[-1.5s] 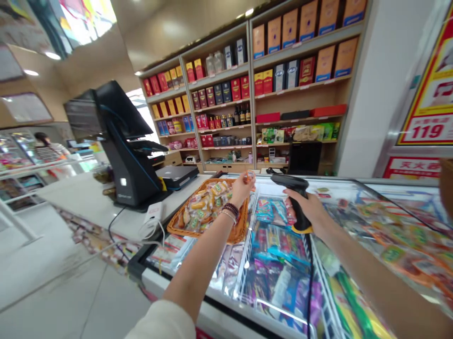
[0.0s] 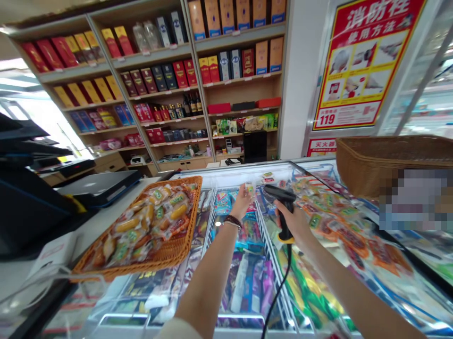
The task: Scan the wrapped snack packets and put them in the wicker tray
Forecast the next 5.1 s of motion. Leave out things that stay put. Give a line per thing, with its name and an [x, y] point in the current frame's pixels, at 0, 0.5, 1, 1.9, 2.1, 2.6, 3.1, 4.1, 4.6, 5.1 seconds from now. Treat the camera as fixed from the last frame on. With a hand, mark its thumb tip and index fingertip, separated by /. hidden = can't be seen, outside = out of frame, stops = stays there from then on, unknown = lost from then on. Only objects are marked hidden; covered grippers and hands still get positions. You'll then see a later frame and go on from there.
black handheld barcode scanner: [282, 201] [280, 201] [279, 202] [238, 182] [223, 187] [278, 188] [339, 211] [280, 201] [260, 202] [253, 208]
small clear yellowish snack packet: [248, 191] [249, 192] [250, 191] [194, 173] hidden hidden hidden hidden hidden hidden
clear snack packet with green label: hidden hidden hidden hidden hidden hidden hidden [239, 200] [226, 193] [225, 193]
left hand: [255, 190]/[251, 184] [257, 194]/[252, 185] [258, 192]/[253, 185] [202, 176]/[199, 173] unknown
right hand: [272, 200]/[280, 210] [271, 204]/[277, 215] [270, 205]/[278, 216] [226, 184]/[235, 192] [212, 189]/[220, 194] [266, 187]/[273, 195] [325, 203]/[331, 215] [269, 200]/[277, 210] [253, 210]/[262, 219] [251, 219]/[260, 224]

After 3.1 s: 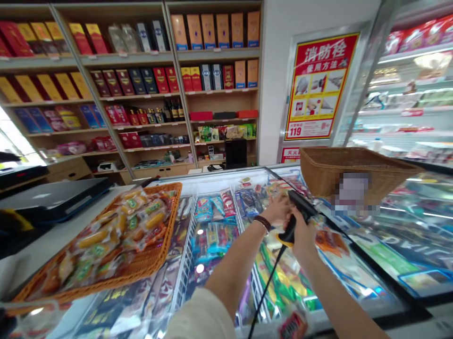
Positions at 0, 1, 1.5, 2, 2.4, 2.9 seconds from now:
black handheld barcode scanner: [299, 209] [253, 203] [236, 205] [230, 211] [231, 212] [201, 194]
clear snack packet with green label: hidden [218, 205] [205, 199] [204, 199] [205, 196] hidden
left hand: [287, 214]/[296, 208] [222, 208]/[218, 212] [215, 195]/[206, 198] [213, 195]/[203, 198] [212, 192]/[203, 196] unknown
right hand: [289, 203]/[294, 213] [244, 204]/[252, 211] [230, 213]/[238, 221] [228, 222]/[236, 226] [229, 222]/[237, 227] [195, 204]/[206, 212]

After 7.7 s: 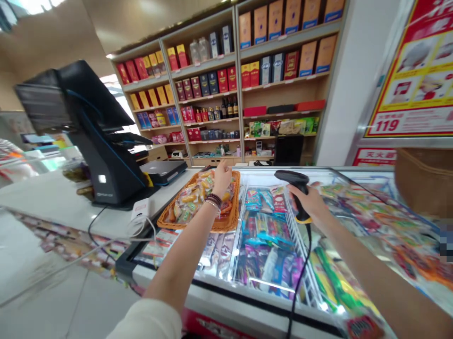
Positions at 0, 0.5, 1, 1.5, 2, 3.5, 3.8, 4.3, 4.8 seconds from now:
black handheld barcode scanner: [297, 185] [350, 207] [334, 208] [327, 207] [324, 208] [273, 180] [321, 186] [338, 206] [332, 206]
orange-red snack packet: hidden [322, 207] [306, 202] [291, 197] [292, 196] hidden hidden hidden hidden
left hand: [231, 169]/[233, 164] [319, 204]/[318, 204] unknown
right hand: [285, 185]/[293, 196] [336, 204]/[342, 214] [323, 208]/[332, 220] [317, 209]/[326, 222] [316, 212]/[324, 226] [262, 181]/[270, 191] [309, 184]/[313, 191] [326, 204]/[332, 214] [319, 205]/[327, 218]

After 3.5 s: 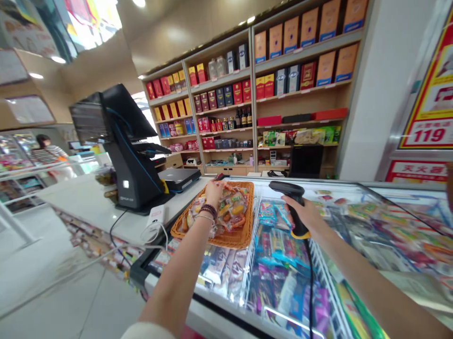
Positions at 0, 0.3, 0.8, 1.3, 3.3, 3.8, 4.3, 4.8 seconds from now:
black handheld barcode scanner: [292, 195] [350, 206] [374, 231] [365, 231] [356, 232] [352, 230] [295, 192] [328, 201]
small yellow-green snack packet: hidden hidden hidden [321, 225] [302, 208] [302, 208] [253, 183] hidden
left hand: [223, 183]/[218, 181] [267, 184]/[267, 176] [318, 216]/[317, 213] [324, 228]/[317, 222] [311, 213]/[303, 206] [310, 213]/[301, 206] [254, 188]/[255, 183] [273, 190]/[275, 181]
right hand: [280, 196]/[289, 207] [335, 202]/[341, 210] [358, 226]/[366, 240] [349, 228]/[360, 244] [340, 232]/[351, 250] [337, 232]/[348, 248] [283, 193]/[290, 200] [314, 198]/[321, 208]

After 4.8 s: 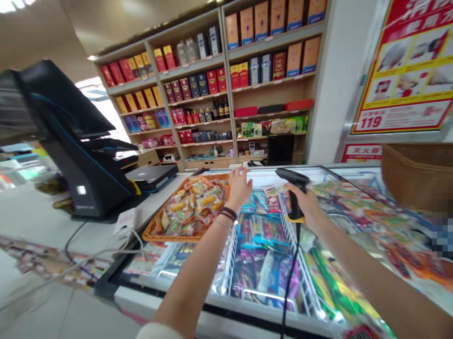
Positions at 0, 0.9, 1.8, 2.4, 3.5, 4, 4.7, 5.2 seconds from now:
black handheld barcode scanner: [295, 185] [308, 202] [305, 197] [262, 183] [322, 200] [312, 201] [289, 209] [295, 202]
small green-labelled snack packet: hidden [275, 190] [273, 191] [198, 182] hidden hidden hidden hidden
clear snack packet with green label: hidden hidden hidden hidden [289, 186] [269, 190] [260, 191] [261, 190]
left hand: [248, 180]/[250, 171] [281, 193]/[276, 185] [281, 193]/[275, 185] [197, 182]/[195, 177] [286, 185]/[287, 183] [280, 189]/[273, 191] [268, 187]/[260, 190] [268, 186]/[260, 189]
right hand: [283, 184]/[289, 192] [297, 200]/[305, 210] [294, 199]/[303, 209] [250, 185]/[258, 193] [312, 198]/[317, 206] [302, 199]/[309, 210] [290, 219]/[294, 220] [291, 210]/[297, 217]

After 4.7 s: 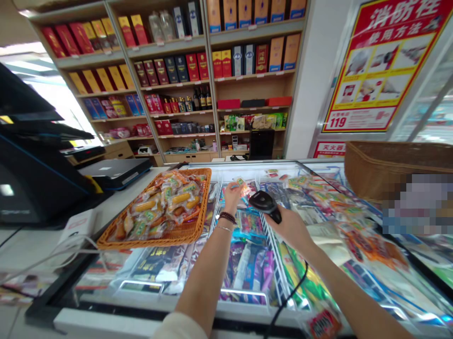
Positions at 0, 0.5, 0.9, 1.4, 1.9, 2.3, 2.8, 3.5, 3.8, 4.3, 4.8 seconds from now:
black handheld barcode scanner: [265, 204] [270, 198] [254, 179] [254, 181] [338, 174] [339, 186] [309, 191] [285, 201] [285, 202] [257, 173] [246, 173]
clear snack packet with green label: [239, 186] [239, 185] [196, 165] hidden hidden hidden hidden hidden hidden hidden hidden
clear yellow-green snack packet: hidden hidden hidden hidden hidden [292, 180] [273, 182] [252, 188] [253, 188] [212, 160] hidden
left hand: [246, 182]/[239, 185] [246, 181]/[239, 184] [208, 162]/[207, 167] [172, 172]/[169, 165] [288, 179]/[288, 175] [292, 186]/[293, 183] [282, 186]/[276, 183] [256, 185]/[255, 191] [255, 186]/[253, 193] [218, 161]/[218, 168] [197, 159]/[199, 156]
right hand: [265, 214]/[269, 215] [266, 206]/[272, 212] [243, 183]/[253, 195] [243, 183]/[253, 192] [325, 170]/[329, 179] [328, 183]/[332, 194] [301, 192]/[306, 202] [282, 208]/[290, 217] [282, 209]/[291, 218] [247, 176]/[255, 183] [237, 175]/[243, 182]

